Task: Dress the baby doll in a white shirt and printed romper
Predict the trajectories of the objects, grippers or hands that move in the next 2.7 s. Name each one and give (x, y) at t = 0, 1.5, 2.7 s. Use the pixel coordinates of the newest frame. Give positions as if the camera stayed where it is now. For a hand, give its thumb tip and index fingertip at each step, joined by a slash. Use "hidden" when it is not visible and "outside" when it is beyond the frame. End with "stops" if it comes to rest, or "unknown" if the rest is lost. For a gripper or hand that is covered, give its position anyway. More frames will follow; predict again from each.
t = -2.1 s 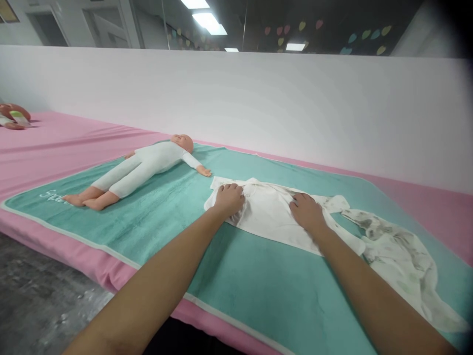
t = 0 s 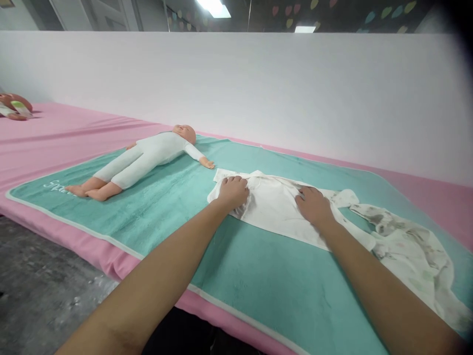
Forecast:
left hand: (245, 189)/(245, 188) (246, 189)/(246, 187) (257, 194)/(258, 188)
right hand: (300, 196)/(298, 193) (300, 196)/(298, 192) (271, 201)/(271, 192)

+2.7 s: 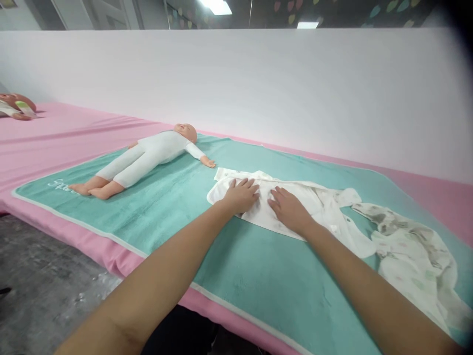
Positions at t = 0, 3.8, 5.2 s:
baby doll with white cloth body: (157, 149) (306, 183) (286, 197)
white long-sleeved baby shirt: (281, 204) (257, 194) (249, 198)
left hand: (258, 192)/(259, 185) (246, 163)/(247, 169) (240, 173)/(237, 174)
right hand: (272, 199)/(272, 190) (331, 176)/(317, 177) (301, 179)/(280, 187)

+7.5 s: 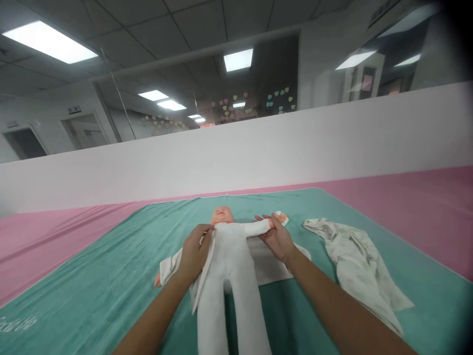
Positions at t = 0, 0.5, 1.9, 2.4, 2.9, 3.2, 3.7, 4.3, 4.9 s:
baby doll with white cloth body: (228, 256) (232, 240) (220, 259) (223, 259) (227, 259) (225, 256) (222, 259) (222, 259) (227, 260)
white long-sleeved baby shirt: (206, 258) (207, 246) (257, 249) (268, 246) (251, 241) (253, 242) (206, 253) (209, 250) (213, 258)
left hand: (212, 231)/(217, 230) (273, 227)/(273, 223) (264, 228)/(259, 228) unknown

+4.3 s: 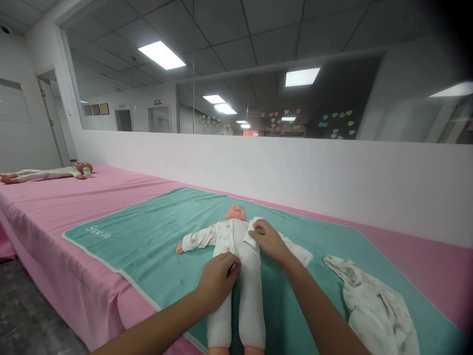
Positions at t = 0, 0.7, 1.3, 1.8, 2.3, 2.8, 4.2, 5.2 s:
baby doll with white cloth body: (238, 247) (238, 253) (236, 250) (232, 252) (232, 253) (232, 252) (241, 251) (262, 237)
white long-sleeved baby shirt: (228, 238) (228, 246) (227, 245) (226, 246) (226, 247) (227, 245) (241, 246) (263, 231)
left hand: (236, 266)/(239, 271) (217, 243)/(219, 240) (216, 245)/(218, 241) (217, 247)/(220, 241) (218, 247)/(220, 240) (218, 247)/(220, 240) (226, 250)/(222, 236) (249, 236)/(247, 225)
right hand: (253, 232)/(257, 234) (276, 219)/(270, 224) (255, 228)/(260, 238) (249, 218)/(253, 218) (229, 228)/(232, 225) (246, 246)/(247, 238) (265, 244)/(264, 254) (279, 245)/(281, 235)

